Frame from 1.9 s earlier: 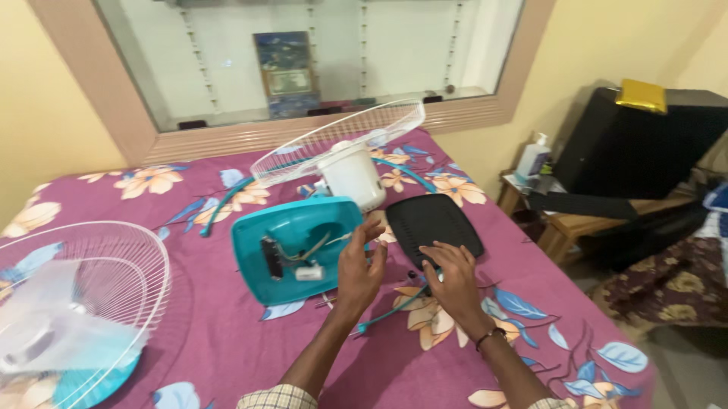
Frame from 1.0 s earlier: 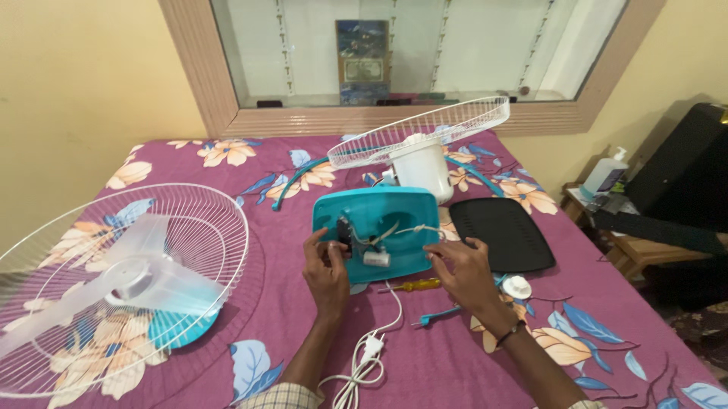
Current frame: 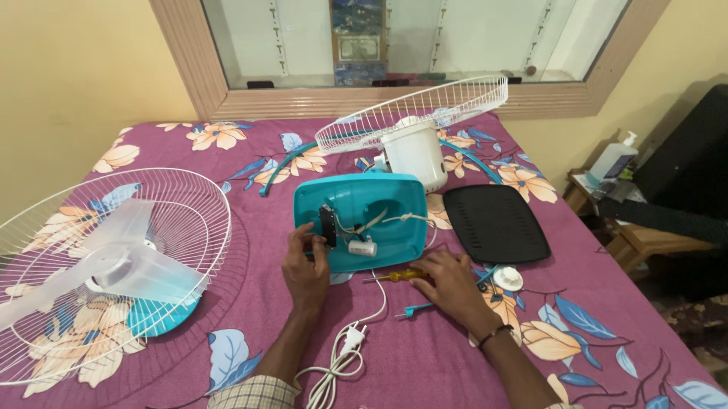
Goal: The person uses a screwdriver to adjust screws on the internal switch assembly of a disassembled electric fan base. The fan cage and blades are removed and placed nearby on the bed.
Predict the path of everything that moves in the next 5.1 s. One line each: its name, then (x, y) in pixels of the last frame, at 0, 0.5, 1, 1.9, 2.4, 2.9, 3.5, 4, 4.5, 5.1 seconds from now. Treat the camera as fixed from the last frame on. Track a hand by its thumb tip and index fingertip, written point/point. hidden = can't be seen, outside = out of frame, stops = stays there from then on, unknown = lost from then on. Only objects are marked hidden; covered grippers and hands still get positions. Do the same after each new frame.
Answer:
yellow-handled screwdriver: (398, 275) (404, 261) (416, 233) (423, 240) (420, 243) (399, 237) (377, 230) (372, 230) (365, 230) (365, 232)
left hand: (317, 239)/(311, 224) (321, 241)/(313, 225) (310, 228)/(297, 211) (338, 215)/(328, 198) (350, 215)/(337, 204) stops
right hand: (412, 283)/(414, 266) (422, 262)/(420, 253) (434, 246)/(431, 226) (431, 252)/(433, 236) (427, 254)/(427, 235) (408, 247)/(409, 234) (382, 237)/(380, 224) (380, 237)/(373, 224) stops

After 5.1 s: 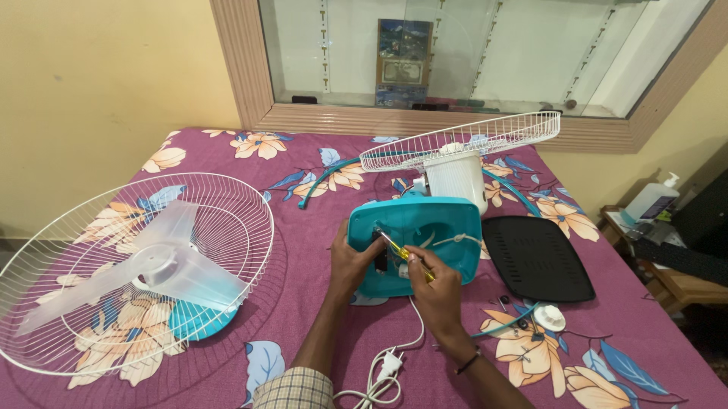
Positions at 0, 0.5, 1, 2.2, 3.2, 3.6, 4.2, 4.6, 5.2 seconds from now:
yellow-handled screwdriver: (406, 256) (398, 253) (394, 246) (397, 248) (401, 256) (401, 257) (405, 258) (407, 254) (395, 243)
right hand: (411, 257)/(405, 246) (396, 253)/(396, 243) (392, 253)/(396, 246) (403, 266)/(398, 247) (413, 261)/(404, 260) (408, 263)/(399, 257) (406, 262)/(405, 253) (406, 254)/(406, 245) (409, 266)/(400, 240)

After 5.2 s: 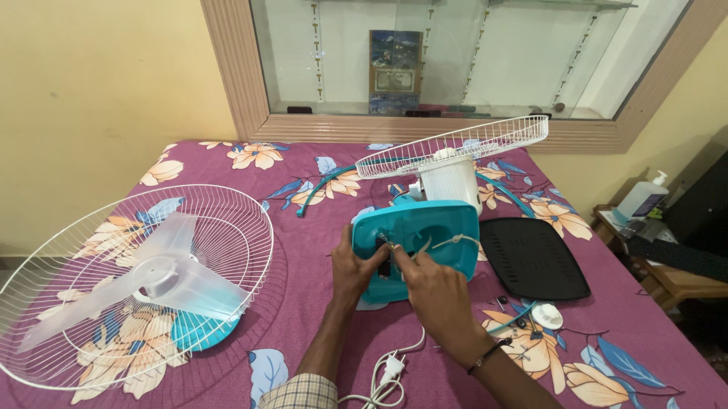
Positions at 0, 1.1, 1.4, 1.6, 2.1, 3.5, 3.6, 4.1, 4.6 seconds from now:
yellow-handled screwdriver: (394, 248) (418, 254) (407, 263) (410, 264) (405, 261) (390, 245) (397, 255) (409, 255) (414, 267)
left hand: (389, 246)/(370, 232) (389, 245)/(360, 220) (388, 245)/(364, 225) stops
right hand: (408, 270)/(398, 245) (421, 266)/(416, 250) (417, 269)/(407, 255) (407, 272)/(406, 258) (408, 268)/(402, 256) (408, 266)/(395, 244) (403, 274)/(392, 246) (410, 274)/(403, 245) (418, 273)/(409, 268)

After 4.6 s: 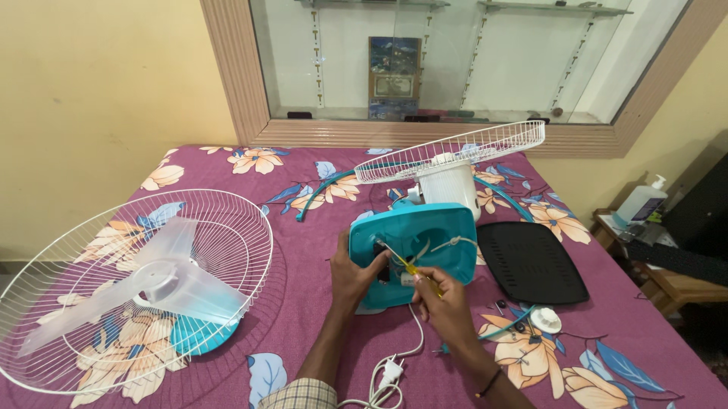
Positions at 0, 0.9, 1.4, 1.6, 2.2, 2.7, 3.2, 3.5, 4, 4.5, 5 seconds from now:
yellow-handled screwdriver: (413, 272) (403, 265) (392, 255) (391, 253) (405, 263) (426, 257) (412, 270) (405, 271) stops
left hand: (389, 253)/(363, 230) (373, 250)/(363, 229) stops
right hand: (417, 277)/(408, 272) (409, 276)/(408, 258) (394, 271)/(396, 254) (397, 272)/(395, 253) (416, 277)/(398, 256) (425, 265)/(419, 252) (421, 275)/(411, 265) (413, 278)/(401, 265) stops

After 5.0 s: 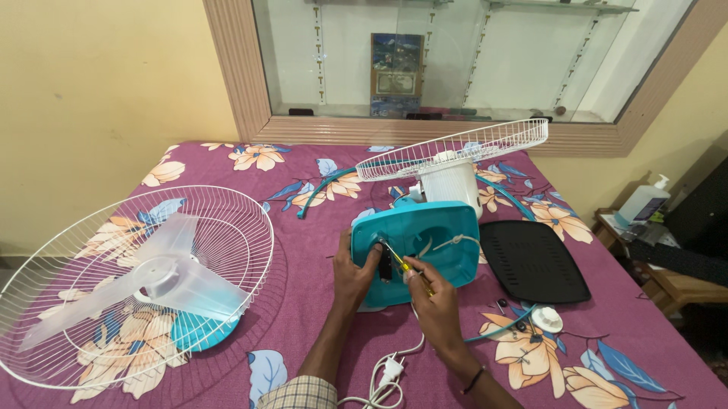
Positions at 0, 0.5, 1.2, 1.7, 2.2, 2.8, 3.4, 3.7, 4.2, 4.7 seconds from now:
yellow-handled screwdriver: (406, 267) (406, 265) (395, 255) (419, 252) (411, 264) (406, 266) (400, 261) (390, 253) (404, 255) (419, 258)
left hand: (379, 246)/(366, 231) (383, 248)/(366, 229) (389, 251)/(367, 229) (391, 252)/(363, 224) (387, 253)/(360, 227) (387, 254)/(361, 227) (388, 254)/(364, 229) (385, 252)/(361, 229) (390, 252)/(367, 230) (392, 254)/(363, 226)
right hand: (410, 274)/(403, 259) (408, 270)/(404, 256) (395, 273)/(391, 250) (426, 270)/(417, 246) (418, 274)/(412, 271) (410, 271)/(404, 270) (402, 272)/(405, 261) (403, 274)/(396, 250) (411, 267)/(397, 245) (433, 257)/(420, 256)

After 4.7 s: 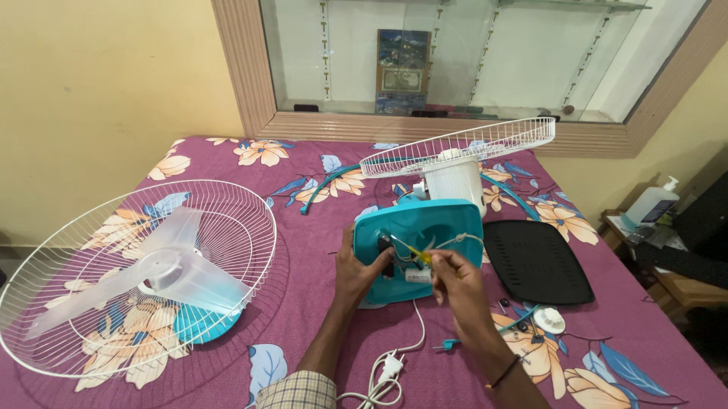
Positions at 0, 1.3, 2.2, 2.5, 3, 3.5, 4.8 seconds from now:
yellow-handled screwdriver: (421, 256) (414, 261) (408, 262) (405, 255) (401, 260) (421, 257) (405, 257)
right hand: (436, 255)/(422, 254) (418, 267)/(414, 258) (408, 268)/(410, 252) (406, 264)/(408, 249) (406, 276)/(395, 251) (423, 268)/(419, 254) (406, 269)/(407, 260)

